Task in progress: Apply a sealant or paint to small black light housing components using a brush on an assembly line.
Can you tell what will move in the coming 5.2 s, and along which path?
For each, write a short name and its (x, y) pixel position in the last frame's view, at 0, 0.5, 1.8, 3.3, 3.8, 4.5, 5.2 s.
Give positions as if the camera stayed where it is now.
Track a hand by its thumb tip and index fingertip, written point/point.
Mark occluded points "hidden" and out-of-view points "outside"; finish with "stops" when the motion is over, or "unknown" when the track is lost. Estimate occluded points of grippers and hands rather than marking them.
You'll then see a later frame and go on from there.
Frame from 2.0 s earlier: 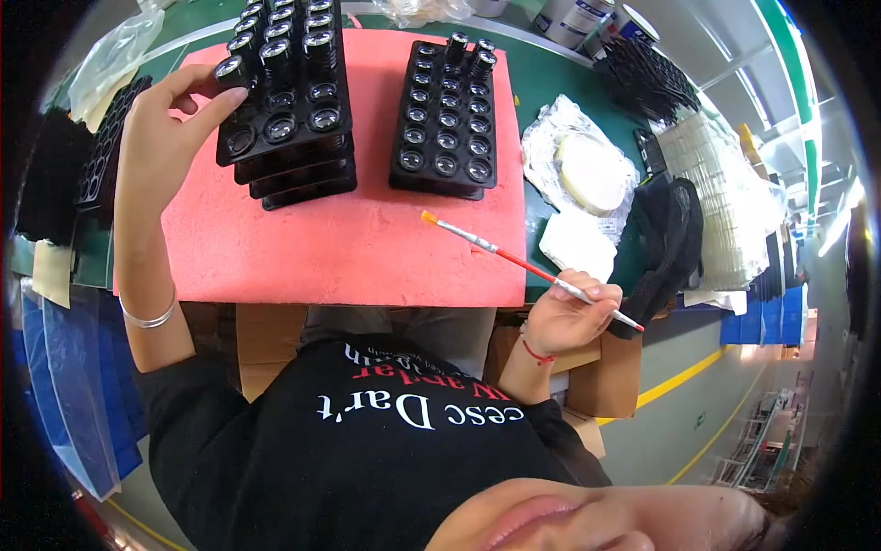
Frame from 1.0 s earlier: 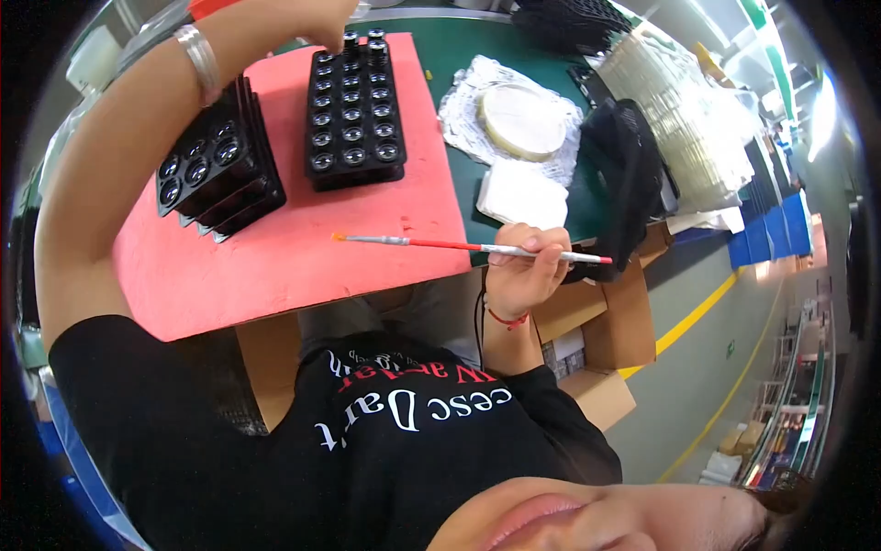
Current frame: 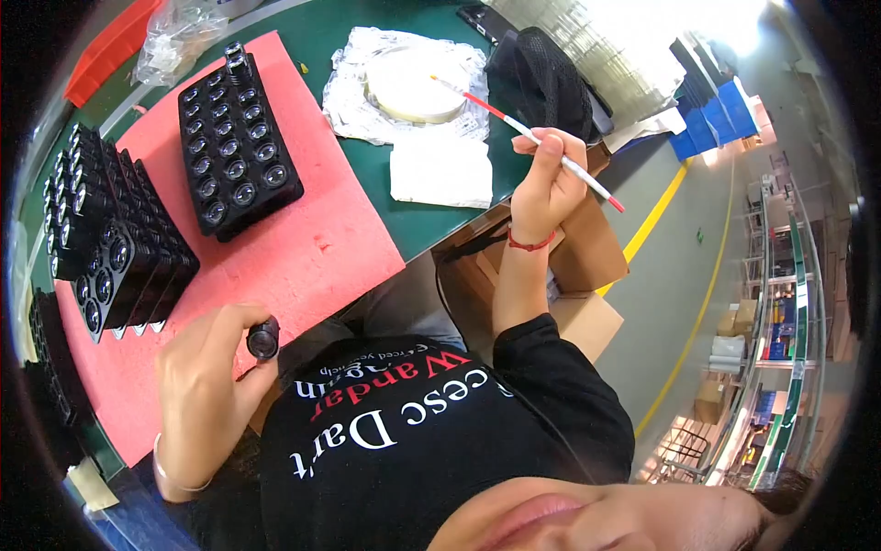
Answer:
red and silver paintbrush: (526, 132) (530, 125) (407, 212) (406, 211) (500, 165) (520, 128) (418, 210)
black cylindrical light housing: (263, 339) (283, 305) (270, 283) (96, 220) stops
black cylindrical light housing: (240, 72) (240, 72) (240, 72) (240, 72) (246, 133) (277, 255) (258, 247)
left hand: (263, 361)/(258, 328) (291, 328)/(271, 295) (257, 308)/(255, 280) (112, 216)/(87, 242) (291, 89)/(253, 56) (291, 273)/(268, 236) (259, 267)/(258, 229)
right hand: (552, 135)/(538, 134) (591, 137)/(565, 134) (527, 187)/(489, 193) (522, 215)/(486, 206) (592, 225)/(562, 205) (548, 128)/(531, 127) (557, 185)/(515, 193)

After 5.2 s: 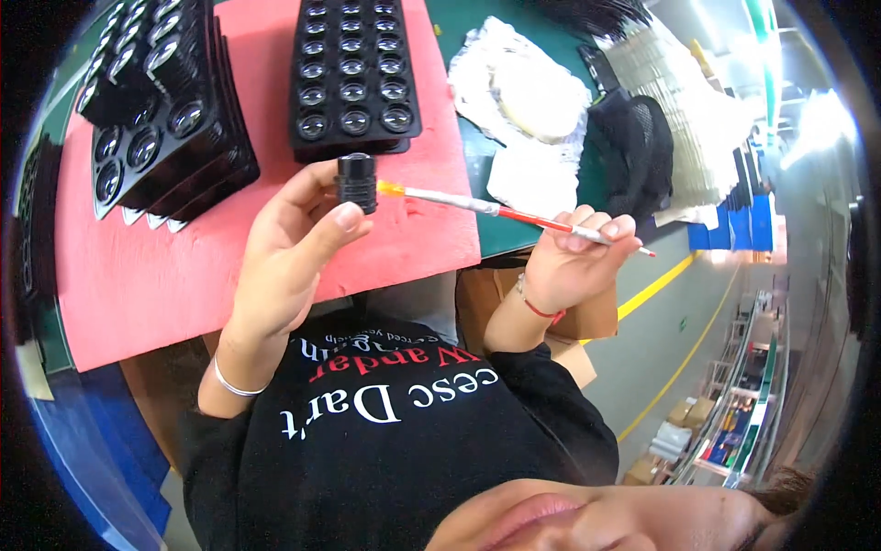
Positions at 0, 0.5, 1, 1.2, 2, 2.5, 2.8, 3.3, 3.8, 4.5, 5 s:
red and silver paintbrush: (516, 215) (510, 206) (507, 224) (505, 217) (530, 186) (525, 188) (525, 192) (581, 171) (590, 177) (611, 182) (611, 172)
black cylindrical light housing: (357, 183) (358, 190) (354, 186) (354, 189) (132, 221) (128, 97) (124, 103) stops
black cylindrical light housing: outside outside outside outside outside outside outside (422, 2) (472, 32) (365, 219) (351, 206)
left hand: (355, 205)/(357, 164) (349, 212)/(357, 169) (352, 214)/(354, 168) (353, 218)/(352, 169) (165, 230)/(105, 204) (130, 123)/(102, 105) (120, 132)/(79, 126) (426, 34)/outside (475, 62)/(466, 17) (358, 238)/(341, 207) (345, 226)/(344, 186)
right hand: (642, 244)/(610, 237) (629, 240)/(592, 229) (637, 255)/(600, 242) (631, 252)/(594, 237) (615, 250)/(586, 233) (611, 249)/(582, 228) (609, 253)/(582, 234) (612, 264)/(600, 232) (625, 259)/(611, 227) (644, 192)/(618, 186) (664, 200)/(639, 191)

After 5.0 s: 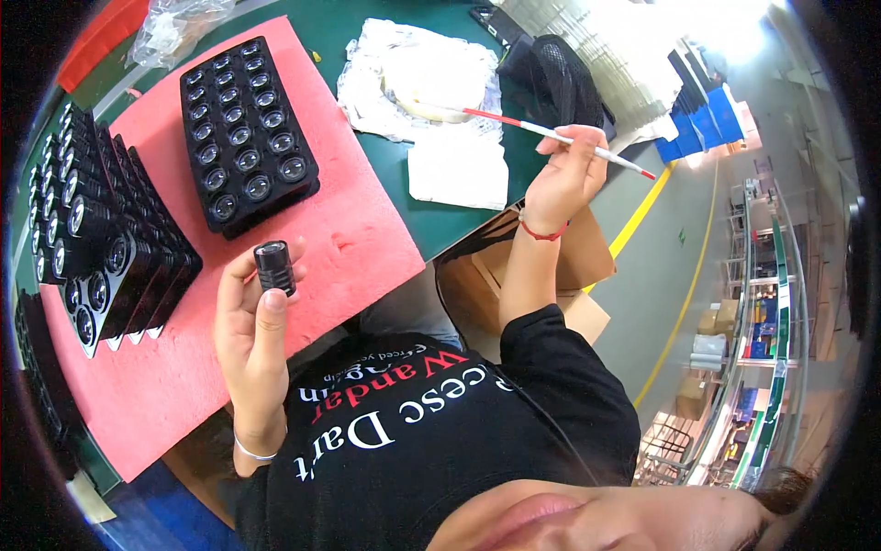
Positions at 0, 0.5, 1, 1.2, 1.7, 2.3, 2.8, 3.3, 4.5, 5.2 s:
red and silver paintbrush: (530, 127) (450, 198) (410, 216) (409, 214) (424, 224) (414, 217) (441, 199) (427, 208) (547, 182) (572, 229)
black cylindrical light housing: (274, 269) (258, 260) (259, 263) (259, 262) (252, 262) (262, 263) (172, 356) (61, 280) hidden hidden
black plastic cell tray: (245, 134) (245, 134) (245, 134) (245, 134) (245, 134) (245, 134) (245, 134) (245, 134) outside outside
left hand: (277, 287)/(269, 249) (256, 282)/(255, 251) (250, 284)/(256, 247) (245, 283)/(256, 250) (249, 287)/(247, 250) (249, 287)/(254, 248) (183, 365)/(129, 350) (68, 302)/(52, 304) outside outside
right hand: (596, 134)/(567, 134) (575, 183)/(540, 189) (546, 206)/(505, 204) (539, 202)/(501, 204) (557, 208)/(516, 213) (541, 201)/(502, 207) (547, 203)/(514, 209) (538, 216)/(505, 215) (599, 267)/(587, 246) (627, 284)/(611, 271)

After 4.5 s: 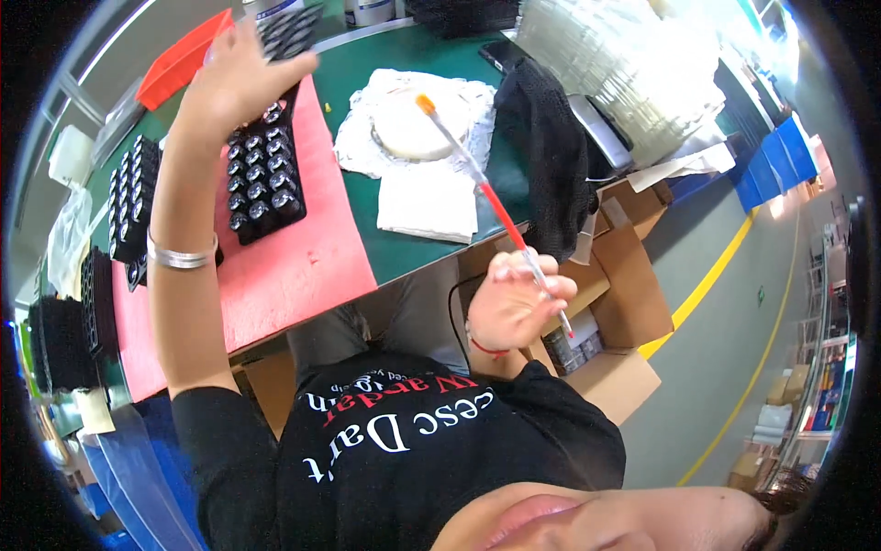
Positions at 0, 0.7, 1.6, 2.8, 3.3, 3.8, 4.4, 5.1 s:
red and silver paintbrush: (501, 214) (546, 268) (513, 198) (492, 146) (508, 134) (418, 215) (374, 225) (374, 239)
black plastic cell tray: (286, 34) outside hidden hidden hidden (430, 2) stops
black cylindrical light housing: (241, 225) (241, 225) (241, 225) (298, 255) (294, 255) (245, 245) (243, 252) (245, 252)
left hand: (300, 55)/(253, 16) outside (237, 254)/(214, 251) (295, 282)/(293, 246) (294, 280)/(289, 249) (258, 259)/(261, 239) (255, 266)/(260, 253) (255, 266)/(260, 248)
right hand: (568, 313)/(550, 286) (615, 338)/(592, 320) (580, 266)/(556, 243) (513, 150)/(506, 148) (561, 123)/(537, 127) (509, 192)/(477, 197) (446, 201)/(426, 207) (456, 210)/(435, 216)

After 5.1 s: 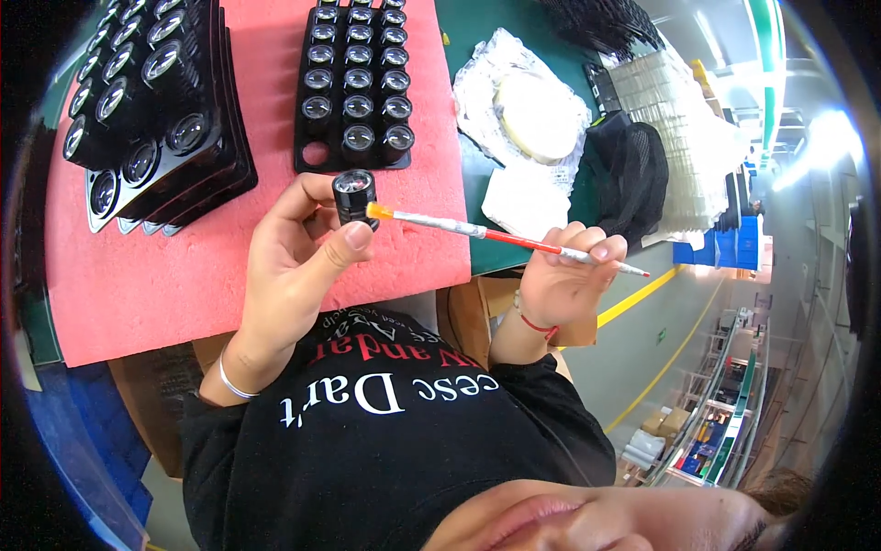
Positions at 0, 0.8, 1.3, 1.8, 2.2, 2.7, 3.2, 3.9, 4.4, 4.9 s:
red and silver paintbrush: (509, 238) (527, 211) (523, 215) (518, 218) (522, 215) (612, 204) (610, 202) (527, 238) (526, 234) (546, 210)
black cylindrical light housing: (355, 200) (349, 237) (162, 114) (173, 115) stops
black cylindrical light housing: (358, 141) (358, 141) (358, 141) (358, 141) (358, 141) (346, 176) (380, 213) (389, 205) (386, 204) (198, 247)
left hand: (365, 227)/(359, 193) (342, 251)/(318, 197) (185, 138)/(141, 124) (208, 172)/(118, 148) (380, 221)/(371, 163) (352, 206)/(335, 172) (381, 241)/(375, 194) (389, 227)/(388, 193) (378, 221)/(394, 189) (229, 242)/(149, 213)
right hand: (622, 266)/(598, 258) (611, 251)/(591, 237) (597, 262)/(580, 250) (594, 267)/(577, 249) (599, 267)/(582, 252) (642, 236)/(627, 218) (652, 235)/(636, 223) (629, 274)/(605, 261) (617, 267)/(595, 257) (612, 264)/(594, 250)

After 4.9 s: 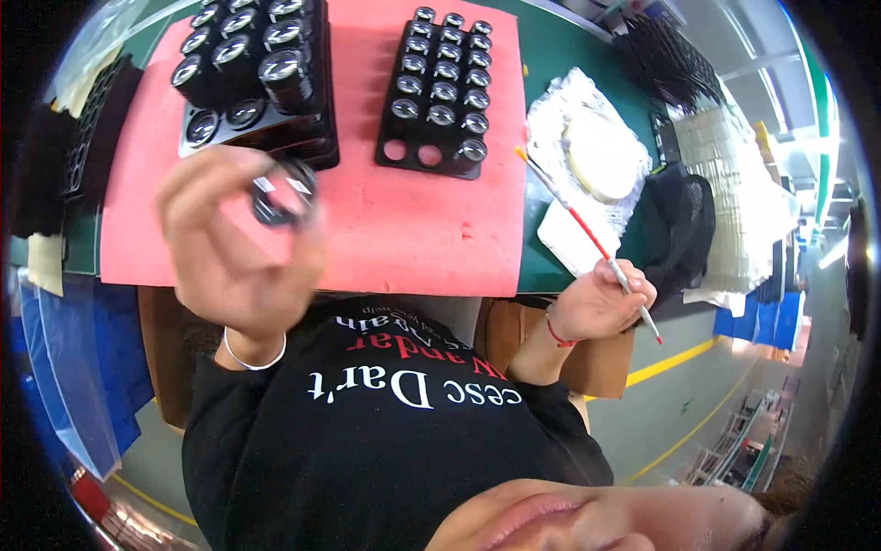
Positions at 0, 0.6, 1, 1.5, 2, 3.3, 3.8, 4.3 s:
red and silver paintbrush: (595, 241) (590, 244) (592, 241) (629, 264) (667, 265) (571, 260) (568, 271) (564, 265)
black cylindrical light housing: (282, 191) (223, 97) stops
black cylindrical light housing: (471, 154) (471, 154) (471, 154) (474, 150) (468, 217) (472, 200) stops
left hand: (309, 198)/(246, 150) (238, 123)/(198, 99) (457, 224)/(477, 167) (465, 217)/(491, 164) (457, 239)/(449, 192) (458, 210)/(433, 196) (456, 213)/(432, 190) (460, 217)/(439, 189)
right hand: (649, 302)/(634, 286) (644, 305)/(631, 286) (643, 306)/(632, 288) (654, 311)/(646, 289) (677, 276)/(669, 265) (653, 301)/(632, 288) (656, 313)/(637, 299) (645, 304)/(627, 290)

